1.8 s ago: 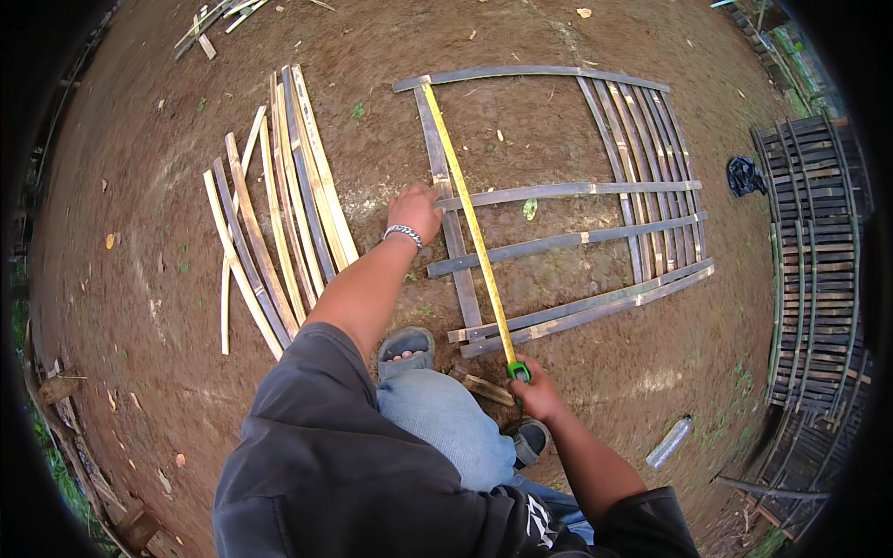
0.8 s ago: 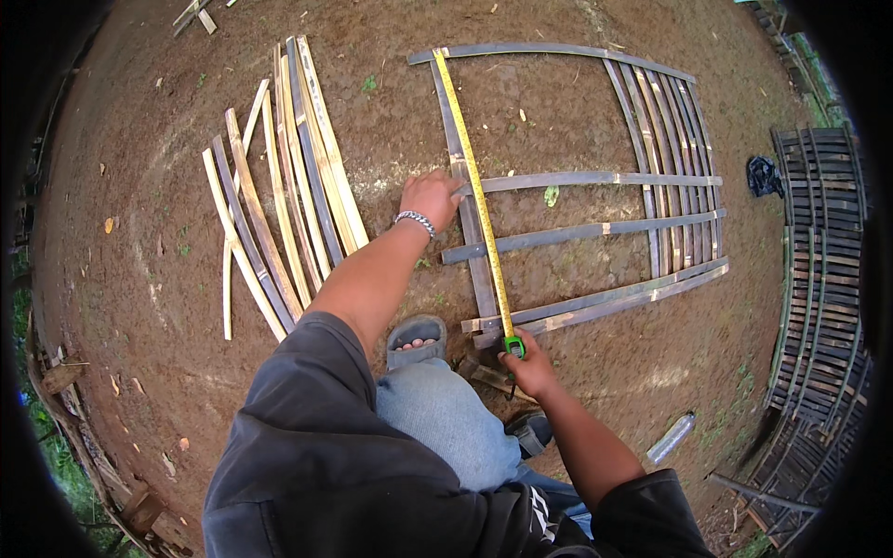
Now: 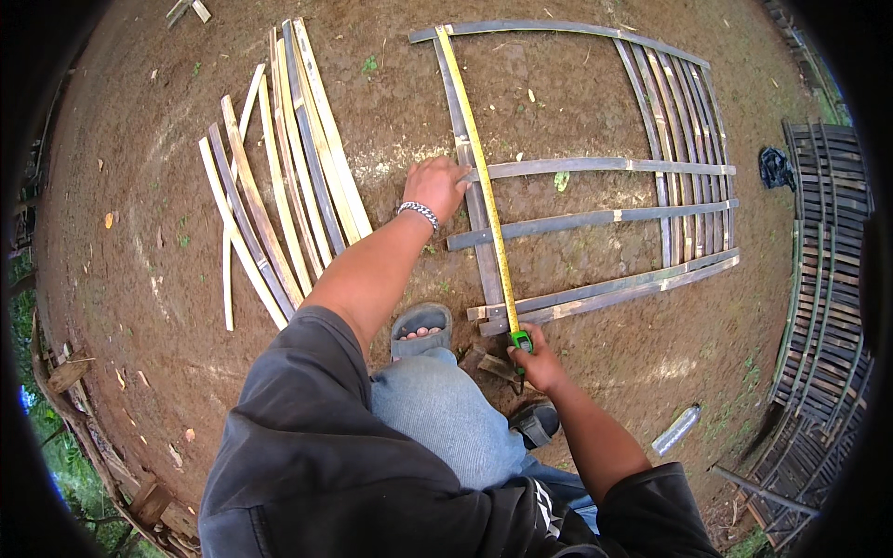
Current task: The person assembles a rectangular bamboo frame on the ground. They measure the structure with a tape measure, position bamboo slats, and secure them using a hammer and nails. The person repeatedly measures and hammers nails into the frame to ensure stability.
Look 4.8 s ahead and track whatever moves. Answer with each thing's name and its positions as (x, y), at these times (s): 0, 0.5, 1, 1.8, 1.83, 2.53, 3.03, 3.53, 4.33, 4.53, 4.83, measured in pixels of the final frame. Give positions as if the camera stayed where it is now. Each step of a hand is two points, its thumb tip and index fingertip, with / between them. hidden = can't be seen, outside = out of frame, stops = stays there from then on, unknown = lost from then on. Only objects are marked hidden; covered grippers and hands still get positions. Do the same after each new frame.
green tape measure with yellow blade: (522, 340) (522, 340) (521, 340) (521, 340) (521, 340) (571, 336) (614, 406) (611, 403) (604, 398) stops
left hand: (466, 185)/(464, 171) (467, 194)/(467, 180) (466, 196)/(466, 183) (466, 196)/(465, 183) (466, 196)/(466, 183) (462, 197)/(460, 183) (467, 197)/(465, 184) (461, 197)/(460, 182) (438, 184)/(440, 168) (398, 197)/(397, 191) (415, 253)/(415, 247)
right hand: (509, 350)/(521, 328) (509, 350)/(520, 329) (509, 350)/(520, 328) (509, 351)/(519, 331) (509, 351)/(519, 331) (553, 344)/(570, 322) (605, 398)/(635, 407) (609, 362)/(644, 363) (508, 221)/(491, 187) (512, 221)/(493, 187) (515, 222)/(492, 185)

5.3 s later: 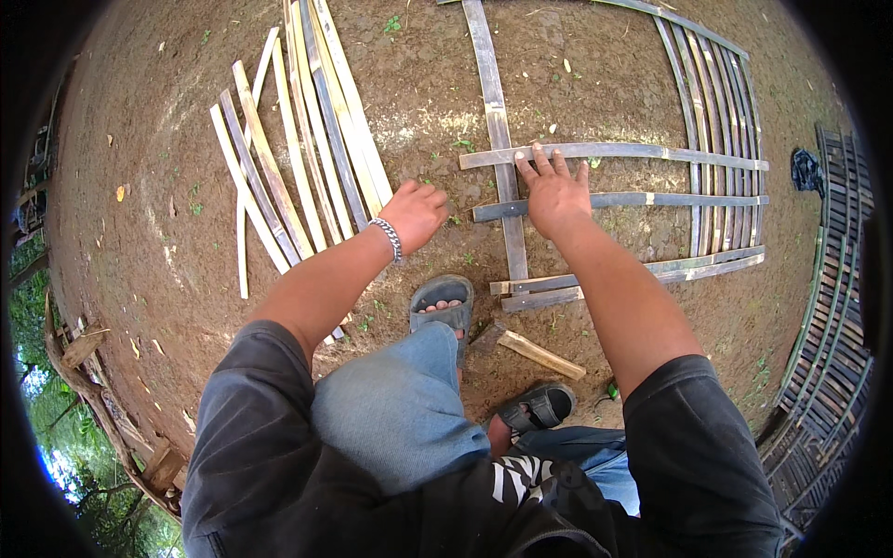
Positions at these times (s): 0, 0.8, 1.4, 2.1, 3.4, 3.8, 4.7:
wooden-handled hatchet: (532, 352) (532, 352) (532, 352) (532, 352) (532, 350) (524, 346) (555, 221)
left hand: (434, 221)/(437, 215) (490, 157)/(484, 152) (496, 158)/(496, 152) (498, 159)/(494, 150) (496, 156)/(491, 146) (501, 155)/(496, 147) (500, 157)/(498, 149)

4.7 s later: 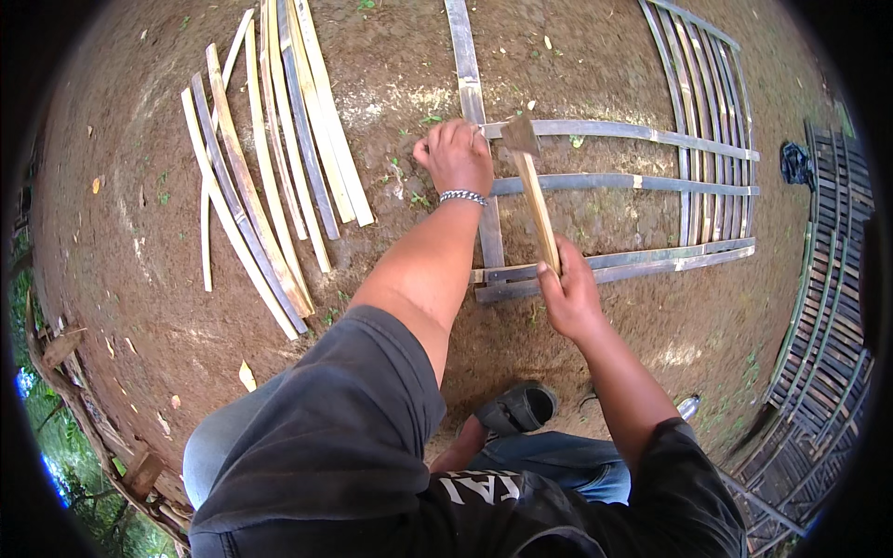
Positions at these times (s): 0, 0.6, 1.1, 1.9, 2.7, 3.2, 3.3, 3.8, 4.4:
wooden-handled hatchet: (534, 198) (521, 174) (522, 164) (525, 163) (528, 177) (521, 157) (527, 155) (515, 169) (533, 179)
left hand: (476, 136)/(474, 129) (477, 137)/(475, 131) (478, 138)/(476, 132) (476, 137)/(476, 132) (492, 176)/(468, 132) unknown
right hand: (543, 266)/(546, 239) (539, 228)/(548, 194) (540, 225)/(545, 187) (544, 224)/(551, 190) (541, 231)/(550, 200) (539, 220)/(550, 179) (537, 218)/(549, 175) (535, 223)/(545, 185) (536, 225)/(548, 190)

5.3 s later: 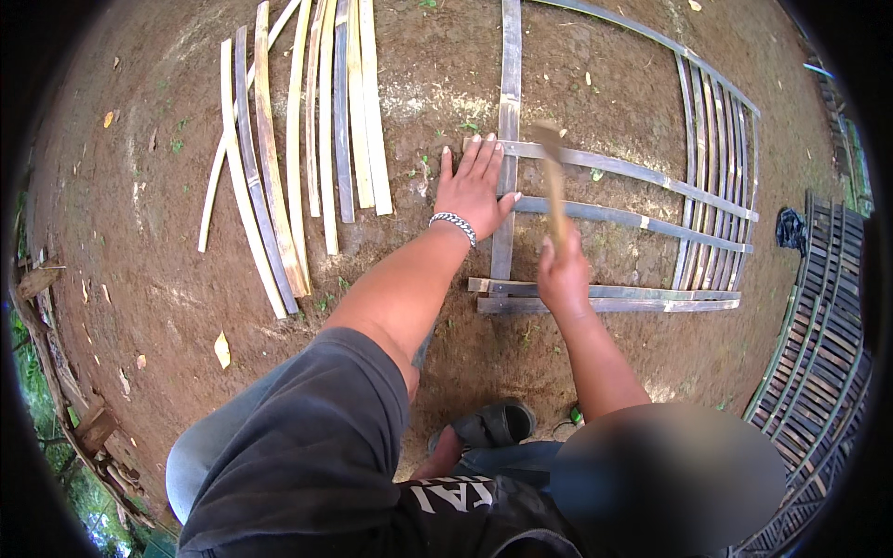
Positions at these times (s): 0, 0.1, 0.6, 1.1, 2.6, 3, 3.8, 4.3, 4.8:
wooden-handled hatchet: (555, 199) (547, 185) (555, 189) (643, 351) outside hidden outside outside outside
right hand: (548, 238)/(560, 215) (550, 235)/(562, 212) (565, 246)/(576, 218) (624, 393)/(638, 378) outside outside outside outside outside

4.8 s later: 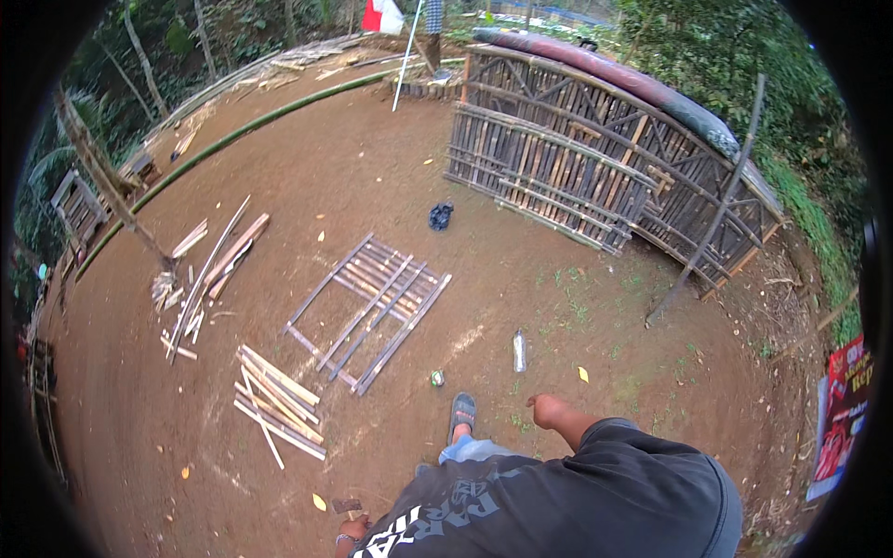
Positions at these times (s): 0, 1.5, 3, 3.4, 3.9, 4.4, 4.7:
wooden-handled hatchet: (352, 516) (368, 507) (385, 444) (390, 446) (386, 454) stops
left hand: (370, 512)/(369, 521) (385, 482)/(381, 493) (384, 430)/(393, 416) (399, 431)/(400, 418) (398, 440)/(397, 429) (394, 440)/(393, 435) (394, 443)/(394, 438)
right hand: (539, 420)/(531, 408) (537, 431)/(540, 414) (397, 468)/(403, 455) (418, 440)/(418, 451) (416, 461)/(422, 459) (411, 471)/(411, 463) (411, 472)/(413, 466)

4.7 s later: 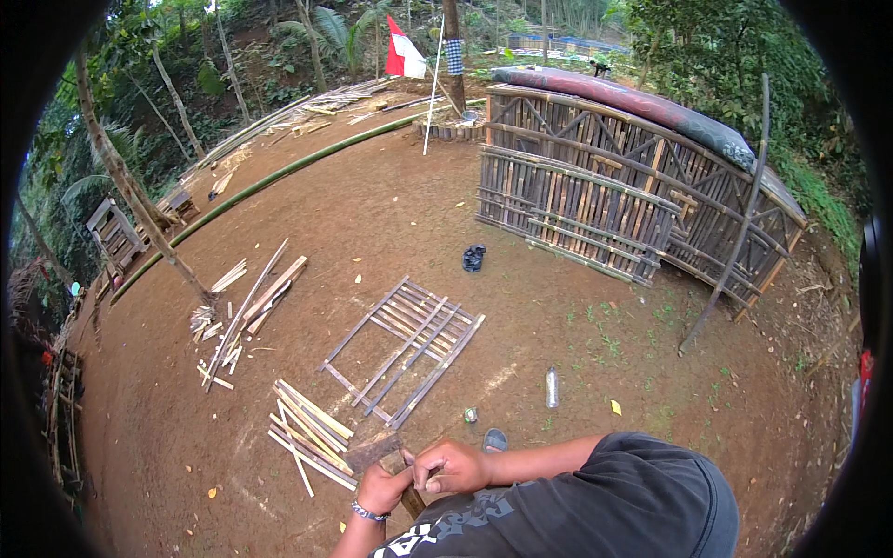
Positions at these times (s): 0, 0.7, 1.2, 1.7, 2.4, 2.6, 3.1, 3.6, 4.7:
wooden-handled hatchet: (402, 480) (387, 476) (405, 454) (439, 425) (425, 448) (425, 449) (446, 417) stops
left hand: (415, 467)/(415, 463) (388, 452)/(381, 446) (396, 432)/(397, 425) (446, 454)/(444, 453) (446, 481)/(437, 484) (448, 484)/(437, 488) (443, 460)/(450, 464) (434, 459)/(443, 465) (427, 474)/(432, 476)
right hand: (425, 490)/(430, 487) (417, 472)/(418, 466) (429, 478)/(417, 447) (442, 458)/(453, 438) (442, 476)/(450, 447) (444, 478)/(452, 450) (447, 459)/(449, 438) stops

